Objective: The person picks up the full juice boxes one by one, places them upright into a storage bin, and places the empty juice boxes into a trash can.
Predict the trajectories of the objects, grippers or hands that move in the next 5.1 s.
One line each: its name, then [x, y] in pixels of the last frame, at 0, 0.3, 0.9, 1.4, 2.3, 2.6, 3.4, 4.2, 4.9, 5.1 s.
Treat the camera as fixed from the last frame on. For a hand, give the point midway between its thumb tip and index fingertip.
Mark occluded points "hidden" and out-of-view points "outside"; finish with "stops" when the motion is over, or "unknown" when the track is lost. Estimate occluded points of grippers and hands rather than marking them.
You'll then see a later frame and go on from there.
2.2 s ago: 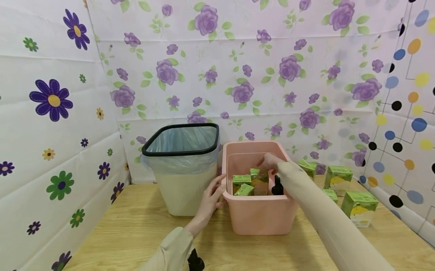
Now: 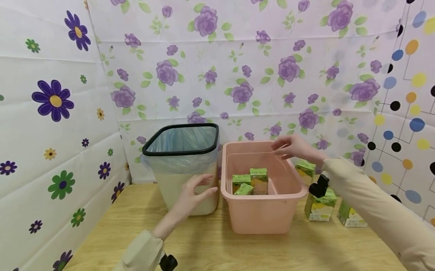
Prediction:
green and yellow juice box: [320, 206] [320, 206] [320, 206] [316, 200] [313, 182] [311, 163] [274, 124] [208, 115] [182, 136] hidden
left hand: [213, 181] [207, 174] [172, 142] [156, 137] [151, 142] [150, 144] stops
right hand: [268, 150] [282, 151] [308, 179] [311, 190] [316, 171] [319, 152] [283, 112] [211, 106] [180, 129] [179, 128]

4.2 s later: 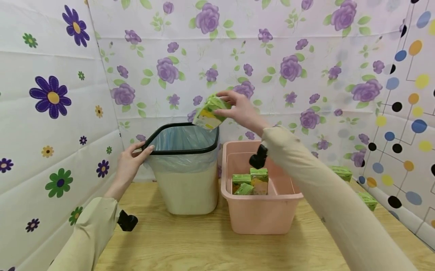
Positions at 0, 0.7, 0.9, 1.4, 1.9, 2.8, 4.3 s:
green and yellow juice box: [211, 114] [183, 135] hidden hidden hidden hidden hidden
right hand: [213, 105] [180, 128] [179, 127] [197, 119] [244, 117] [312, 141] [303, 165]

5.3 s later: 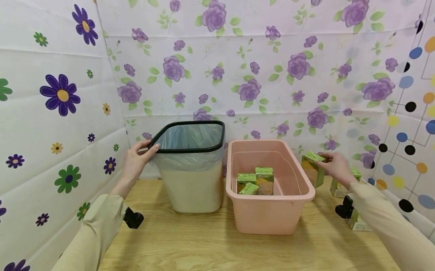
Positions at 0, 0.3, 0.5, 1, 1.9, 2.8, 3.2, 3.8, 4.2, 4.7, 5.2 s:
green and yellow juice box: [313, 169] [318, 161] [323, 155] [309, 140] [219, 112] hidden hidden hidden hidden hidden hidden
right hand: [311, 158] [319, 147] [325, 142] [312, 127] [226, 100] [196, 119] [213, 115] [267, 128] [306, 148] [336, 165] [358, 177]

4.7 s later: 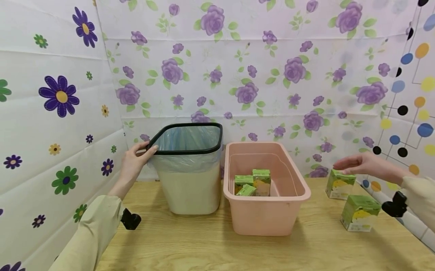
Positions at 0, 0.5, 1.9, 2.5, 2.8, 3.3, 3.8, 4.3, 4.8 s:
green and yellow juice box: [360, 213] [360, 213] [358, 211] [343, 189] [338, 177] [313, 156] [277, 146] [240, 120] [207, 118]
right hand: [331, 167] [353, 179] [356, 195] [347, 174] [340, 161] [319, 140] [289, 130] [249, 108] [215, 108]

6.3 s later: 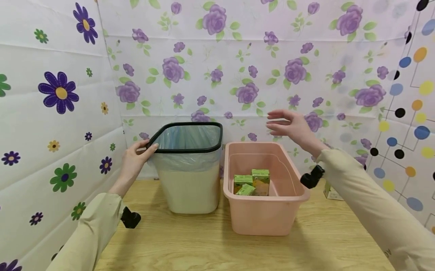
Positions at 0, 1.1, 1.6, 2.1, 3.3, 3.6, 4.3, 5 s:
green and yellow juice box: [332, 192] [332, 192] [332, 192] [341, 184] [341, 183] [343, 185] [341, 181] [326, 158]
right hand: [265, 120] [327, 151] [333, 162] [336, 169] [338, 175] [339, 176] [340, 169] [329, 144]

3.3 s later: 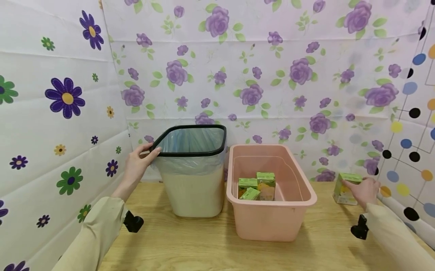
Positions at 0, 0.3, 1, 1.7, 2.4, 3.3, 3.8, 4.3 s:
green and yellow juice box: [348, 189] [350, 191] [348, 185] [331, 161] [293, 153] [226, 124] [200, 124] hidden
right hand: [347, 179] [349, 179] [350, 172] [337, 146] [302, 138] [237, 109] [206, 111] [206, 113]

